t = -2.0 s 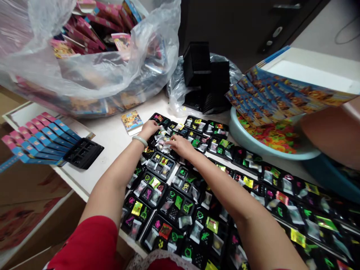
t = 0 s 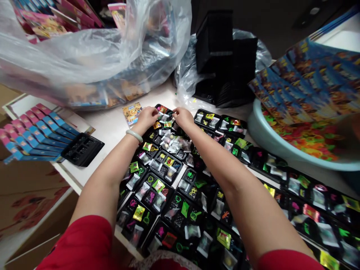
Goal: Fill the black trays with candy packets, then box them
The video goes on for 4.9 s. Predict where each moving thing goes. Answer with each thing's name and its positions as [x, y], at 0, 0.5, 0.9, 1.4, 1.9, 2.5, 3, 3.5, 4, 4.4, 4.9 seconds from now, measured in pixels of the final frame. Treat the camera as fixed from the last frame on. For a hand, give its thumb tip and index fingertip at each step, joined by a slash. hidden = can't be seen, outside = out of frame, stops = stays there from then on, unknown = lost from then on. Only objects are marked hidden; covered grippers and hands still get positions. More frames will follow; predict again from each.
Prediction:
clear candy packet: [172, 115] [169, 116] [167, 117] stops
clear candy packet: hidden hidden hidden [168, 133] [143, 124] [149, 126] [156, 134] hidden hidden hidden hidden
left hand: [159, 116]/[159, 116] [177, 127]/[176, 123] [175, 122]/[175, 122] [169, 133]/[167, 132] [145, 128]/[143, 125] [148, 128]/[148, 129] [161, 141]/[158, 138] [170, 142]/[168, 141] [175, 142]/[174, 138] [167, 136]/[168, 131] [177, 147]/[174, 144]
right hand: [173, 115]/[171, 113] [183, 127]/[183, 117] [187, 127]/[187, 117] [182, 136]/[177, 135] [166, 141]/[164, 137] [157, 138]/[152, 139] [168, 133]/[164, 133] [185, 120]/[180, 118] [185, 142]/[187, 139] [184, 151]/[185, 146] [181, 145]/[183, 142]

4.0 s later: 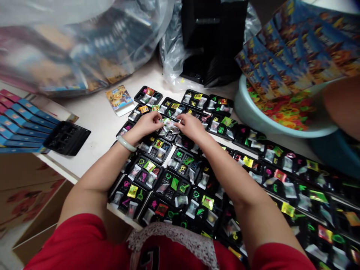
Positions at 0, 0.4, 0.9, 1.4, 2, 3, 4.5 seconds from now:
clear candy packet: hidden hidden hidden [162, 131] [158, 117] [168, 150] [312, 217]
clear candy packet: hidden hidden [170, 126] [169, 122] [251, 133] [276, 206] outside
left hand: [163, 124]/[162, 121] [154, 119]/[155, 113] [165, 130]/[163, 127] [164, 134]/[162, 130] [159, 119]/[153, 118] [172, 152]/[166, 147] [321, 226]/[302, 210]
right hand: [173, 124]/[175, 121] [172, 133]/[174, 128] [169, 128]/[172, 125] [173, 123]/[172, 121] [246, 133]/[251, 128] [277, 208]/[273, 195] outside

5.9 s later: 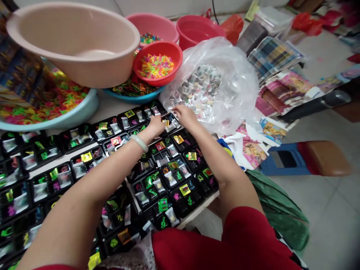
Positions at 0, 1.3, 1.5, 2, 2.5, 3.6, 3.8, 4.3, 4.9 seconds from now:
clear candy packet: hidden hidden hidden [194, 114] [198, 102] [201, 157] hidden hidden hidden
left hand: [166, 125]/[166, 121] [186, 136]/[185, 134] [181, 139]/[185, 135] [177, 138]/[181, 138] [180, 131]/[180, 130] [191, 156]/[192, 155] [183, 140]/[182, 141] [167, 141]/[163, 142] [207, 169]/[200, 159]
right hand: [176, 112]/[170, 112] [198, 121]/[199, 122] [197, 134]/[194, 137] [193, 118]/[192, 109] [197, 102]/[195, 102] [205, 155]/[207, 155] [215, 124]/[208, 124] unknown

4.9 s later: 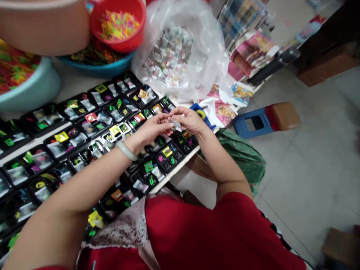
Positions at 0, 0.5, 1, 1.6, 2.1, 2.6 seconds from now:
clear candy packet: [176, 124] [172, 148] [168, 158] hidden hidden hidden
clear candy packet: hidden hidden hidden hidden [196, 142] [193, 133]
left hand: [179, 124]/[174, 119] [172, 152]/[169, 149] [162, 166]/[167, 164] [150, 161]/[153, 159] [124, 171]/[125, 166] [110, 185]/[111, 179]
right hand: [169, 118]/[169, 116] [179, 147]/[177, 139] [178, 140]/[174, 140] [170, 80]/[171, 78] [192, 141]/[194, 139] [196, 133]/[191, 131]

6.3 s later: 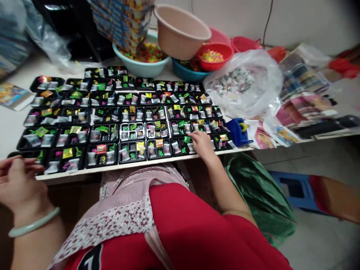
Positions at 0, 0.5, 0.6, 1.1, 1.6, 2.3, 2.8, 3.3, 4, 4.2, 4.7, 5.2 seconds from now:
large clear plastic bag of small boxes: [11, 38] [11, 38] [11, 38] [11, 38] [11, 38] [11, 38] [11, 38] [11, 38] [11, 38] hidden hidden outside
right hand: [192, 137]/[186, 135] [189, 141]/[185, 137] [189, 141]/[187, 137] [185, 144]/[190, 142] [186, 134]/[184, 133] [165, 134]/[166, 131] [149, 133]/[149, 131] [129, 142]/[131, 142] [74, 110]/[76, 116] [71, 98]/[73, 104] [76, 100]/[78, 105] outside

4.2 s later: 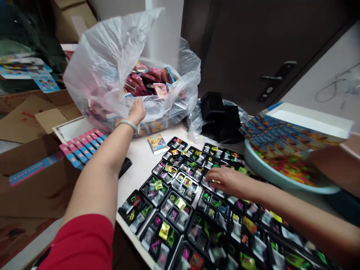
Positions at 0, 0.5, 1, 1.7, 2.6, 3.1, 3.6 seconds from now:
large clear plastic bag of small boxes: [134, 79] [146, 85] [158, 91] [155, 97] [152, 103] [148, 102] [158, 99]
right hand: [210, 184]/[205, 186] [202, 176]/[198, 178] [165, 136]/[158, 131] [176, 143]/[172, 137] unknown

